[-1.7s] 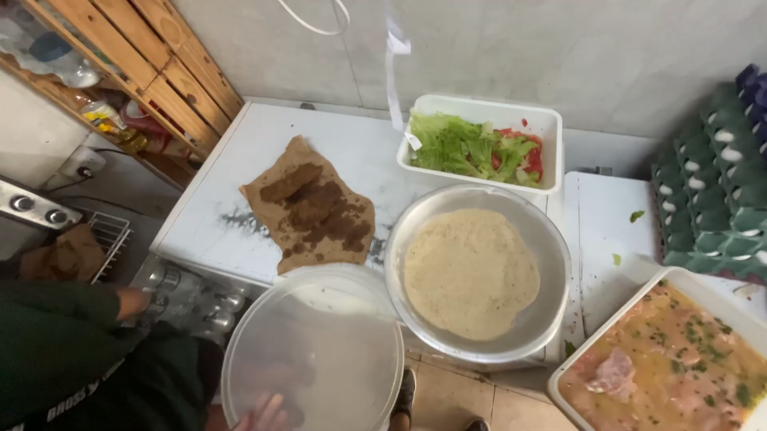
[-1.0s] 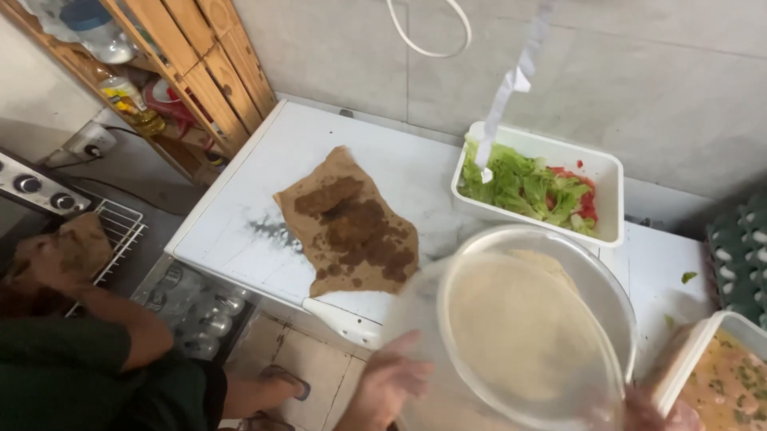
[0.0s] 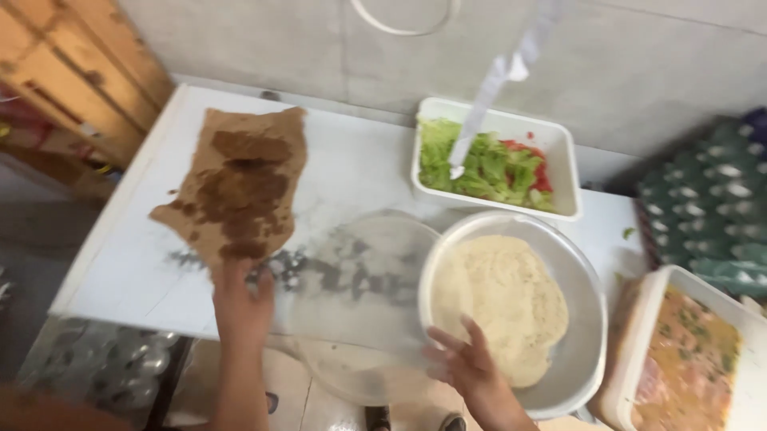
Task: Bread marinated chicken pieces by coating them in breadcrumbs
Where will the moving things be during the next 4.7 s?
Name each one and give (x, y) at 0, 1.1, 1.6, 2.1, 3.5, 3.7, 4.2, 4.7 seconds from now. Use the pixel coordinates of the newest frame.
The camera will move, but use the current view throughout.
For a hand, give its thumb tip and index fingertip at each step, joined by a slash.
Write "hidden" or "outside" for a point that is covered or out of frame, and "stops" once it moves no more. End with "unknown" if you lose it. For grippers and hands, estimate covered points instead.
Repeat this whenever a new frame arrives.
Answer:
round clear plastic lid: (374, 309) (427, 274) stops
greasy brown paper with fried cutlets: (237, 186) (300, 176) stops
pale pink chicken piece: (650, 383) hidden (737, 382) outside hidden hidden outside outside
left hand: (263, 277)/(247, 271) (278, 310)/(279, 299) (468, 355)/(445, 336) (497, 360)/(486, 337) (481, 353)/(478, 340) (469, 357)/(461, 337) (476, 354)/(473, 340) (495, 356)/(490, 343)
right hand: (451, 359)/(464, 320) (611, 375)/(613, 344) (685, 391)/(679, 370) (706, 374)/(700, 370) (704, 339)/(689, 336) (696, 344)/(684, 330) (749, 358)/(730, 347) (706, 365)/(708, 357)

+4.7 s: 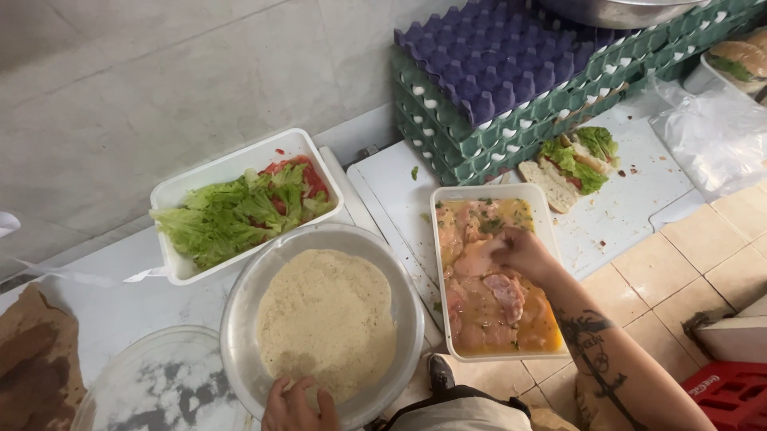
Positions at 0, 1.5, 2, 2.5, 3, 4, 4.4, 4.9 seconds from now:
right hand: (497, 258)/(495, 252) (480, 282)/(476, 272) (510, 258)/(505, 237) (496, 250)/(503, 250) (524, 219)/(518, 223) (505, 210)/(498, 212) (494, 264)/(492, 264) (485, 277)/(483, 265)

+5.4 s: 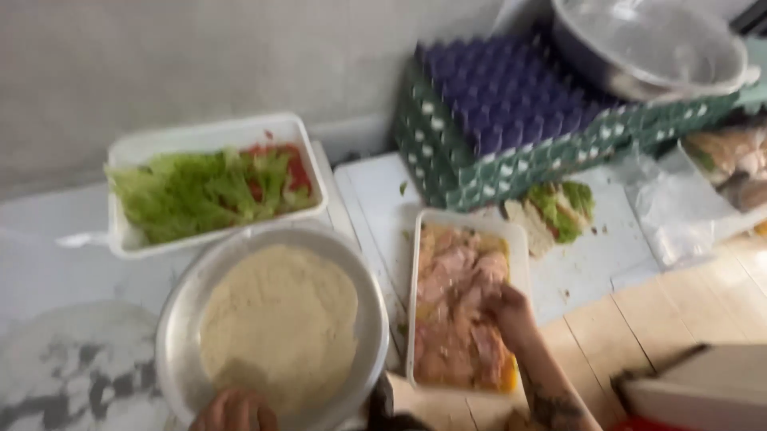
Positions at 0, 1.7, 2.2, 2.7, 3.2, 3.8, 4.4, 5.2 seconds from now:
long raw chicken fillet: hidden (485, 278) (487, 291) (496, 282) outside (103, 416) (122, 419) (121, 425)
right hand: (486, 299)/(495, 304) (493, 264)/(495, 263) (474, 273)/(472, 270) (518, 250)/(507, 253) (351, 288)/(342, 288) (293, 358)/(288, 351) (311, 338)/(311, 341) (303, 348)/(288, 346)

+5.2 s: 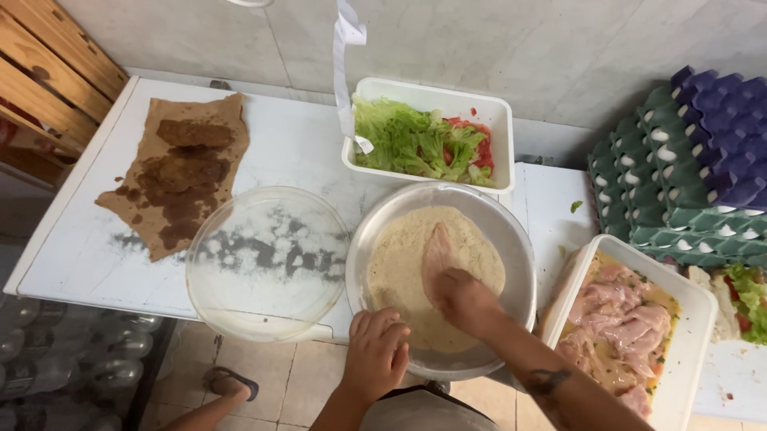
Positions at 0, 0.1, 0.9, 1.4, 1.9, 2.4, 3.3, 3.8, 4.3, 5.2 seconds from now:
right hand: (445, 297)/(434, 289) (411, 299)/(399, 255) (445, 245)/(458, 230) (417, 354)/(406, 306) (447, 283)/(446, 261) (445, 290)/(457, 232) (458, 261)/(474, 227) (404, 283)/(424, 240) (403, 272)/(423, 236) (404, 289)/(414, 243)

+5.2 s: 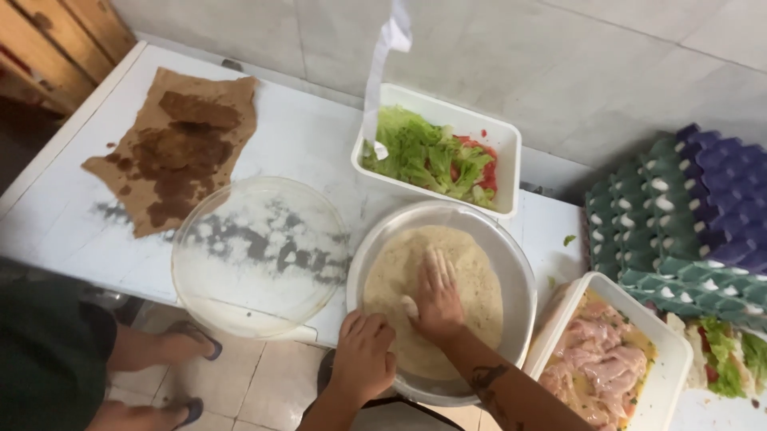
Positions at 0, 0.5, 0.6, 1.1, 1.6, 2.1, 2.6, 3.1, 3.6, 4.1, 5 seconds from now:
right hand: (397, 304)/(413, 258) (424, 274)/(437, 247) (440, 287)/(444, 252) (459, 305)/(449, 283) (443, 310)/(456, 271) (466, 312)/(473, 281) (418, 291)/(433, 258) (399, 285)/(423, 247) (391, 310)/(403, 269) (428, 292)/(437, 274) (449, 327)/(447, 265)

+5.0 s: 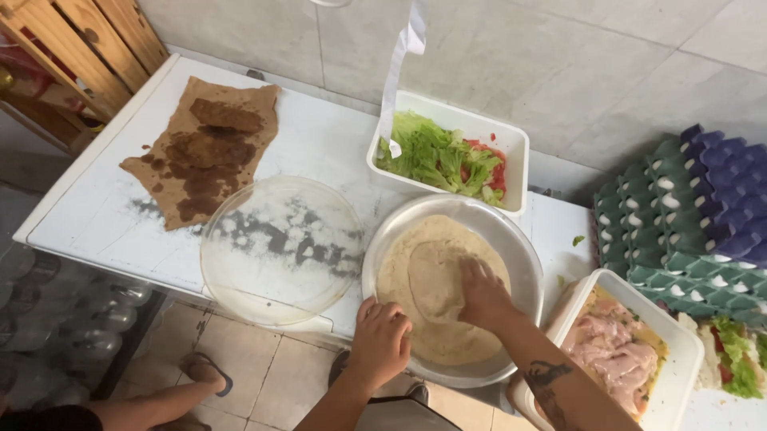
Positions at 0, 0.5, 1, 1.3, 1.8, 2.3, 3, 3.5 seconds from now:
right hand: (458, 321)/(456, 261) (463, 302)/(466, 290) (426, 267)/(437, 241) (409, 265)/(428, 230) (401, 300)/(417, 261) (408, 285)/(426, 247) (406, 285)/(413, 259) (418, 282)/(422, 251)

